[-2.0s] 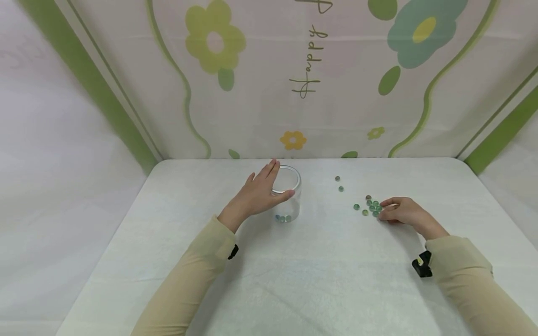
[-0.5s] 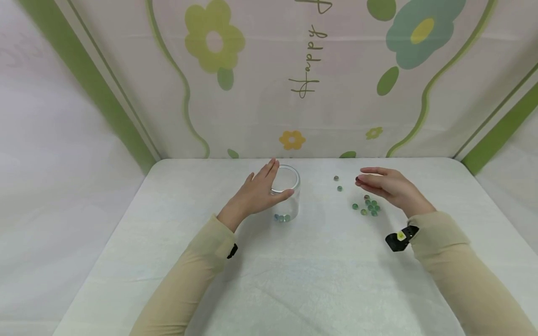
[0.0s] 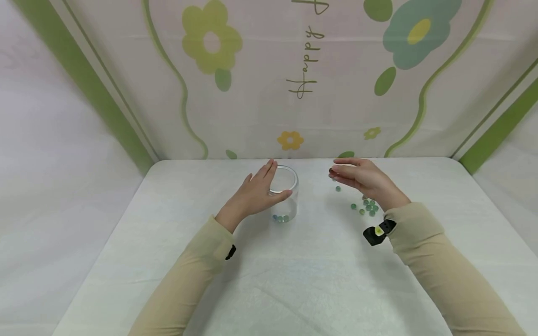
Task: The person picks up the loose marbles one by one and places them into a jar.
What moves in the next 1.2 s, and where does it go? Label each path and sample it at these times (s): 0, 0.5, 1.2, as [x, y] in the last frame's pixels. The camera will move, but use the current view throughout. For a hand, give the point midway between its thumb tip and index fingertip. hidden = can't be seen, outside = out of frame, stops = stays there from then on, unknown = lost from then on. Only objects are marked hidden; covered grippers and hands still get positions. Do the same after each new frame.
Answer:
green glass marble: [330, 171] [305, 173] [293, 174]
right hand: [335, 165] [309, 167] [297, 169]

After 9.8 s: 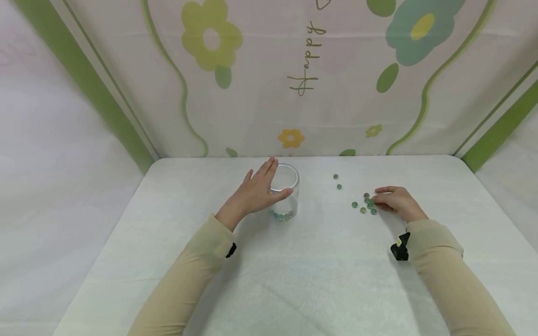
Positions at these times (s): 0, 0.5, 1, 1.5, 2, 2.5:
green glass marble: [372, 201] [371, 201] [372, 200] [374, 194] [373, 180] [361, 167]
right hand: [376, 196] [374, 196] [375, 196] [378, 191] [375, 177] [363, 163]

